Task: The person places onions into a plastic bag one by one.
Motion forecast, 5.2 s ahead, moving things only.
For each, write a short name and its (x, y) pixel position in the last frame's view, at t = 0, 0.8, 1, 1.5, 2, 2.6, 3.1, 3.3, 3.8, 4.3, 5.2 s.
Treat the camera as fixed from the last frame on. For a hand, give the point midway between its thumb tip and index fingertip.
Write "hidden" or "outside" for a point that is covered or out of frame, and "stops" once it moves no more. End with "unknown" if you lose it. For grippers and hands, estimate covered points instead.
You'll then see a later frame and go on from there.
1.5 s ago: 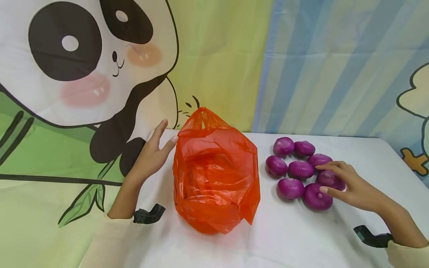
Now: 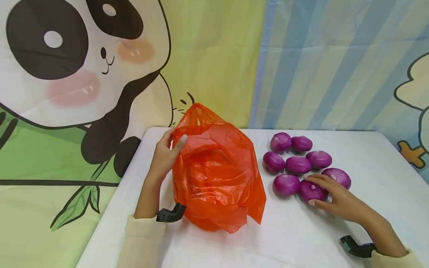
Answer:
red plastic bag: (217, 170) (221, 172) (223, 172) (225, 174) (228, 177) (229, 178) (231, 181) (231, 181) (230, 183) (231, 184) (233, 185)
purple onion: (313, 191) (317, 189) (317, 186) (303, 172) (282, 153) (268, 127) (222, 130) (212, 142) (214, 160) (214, 163) (214, 173)
left hand: (180, 132) (180, 136) (181, 136) (185, 139) (189, 139) stops
right hand: (306, 193) (312, 190) (313, 186) (304, 173) (281, 153) (268, 125) (218, 128) (207, 140) (206, 161) (206, 165) (218, 157)

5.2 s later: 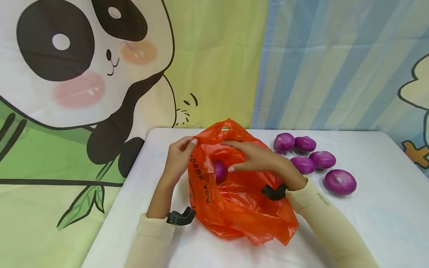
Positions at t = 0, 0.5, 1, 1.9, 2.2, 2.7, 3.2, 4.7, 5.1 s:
purple onion: (297, 188) (297, 188) (297, 188) (297, 188) (297, 188) (303, 189) (303, 191) (306, 180) (303, 169)
left hand: (196, 140) (196, 141) (193, 140) (188, 138) (191, 140) stops
right hand: (222, 157) (235, 162) (261, 164) (291, 174) (290, 178) (287, 184) (287, 185) (294, 170) (297, 154)

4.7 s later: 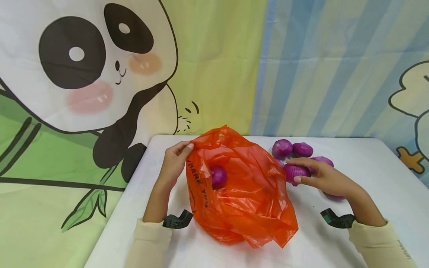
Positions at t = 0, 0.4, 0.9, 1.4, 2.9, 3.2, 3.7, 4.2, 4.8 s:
purple onion: (297, 173) (294, 160) (284, 144) (265, 144) (234, 174) (234, 178) (233, 186) (232, 194) (233, 197)
right hand: (291, 173) (293, 156) (285, 141) (265, 143) (227, 175) (227, 179) (225, 188) (224, 195) (227, 199)

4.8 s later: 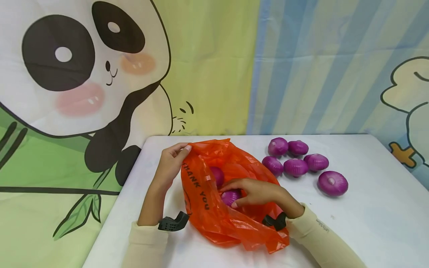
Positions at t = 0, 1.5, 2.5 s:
right hand: (224, 200) (246, 183) (275, 149)

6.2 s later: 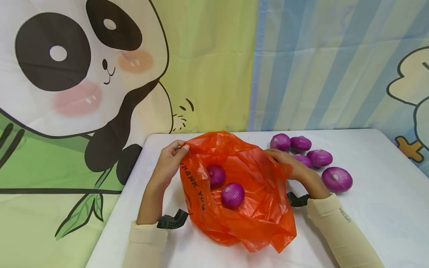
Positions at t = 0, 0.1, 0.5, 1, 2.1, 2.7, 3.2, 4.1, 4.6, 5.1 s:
purple onion: hidden hidden (270, 153) (271, 147) (274, 138) (262, 136) (241, 146) (232, 178) (233, 173) (236, 173)

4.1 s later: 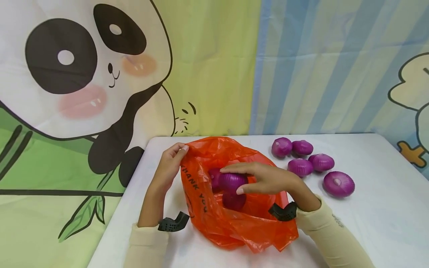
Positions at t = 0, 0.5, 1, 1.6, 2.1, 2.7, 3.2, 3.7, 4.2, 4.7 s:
purple onion: (233, 181) (234, 176) (237, 176) (242, 174) stops
right hand: (227, 182) (226, 177) (228, 176) (239, 171) (248, 161) (272, 150) (281, 154) (295, 154) (303, 156) (294, 166)

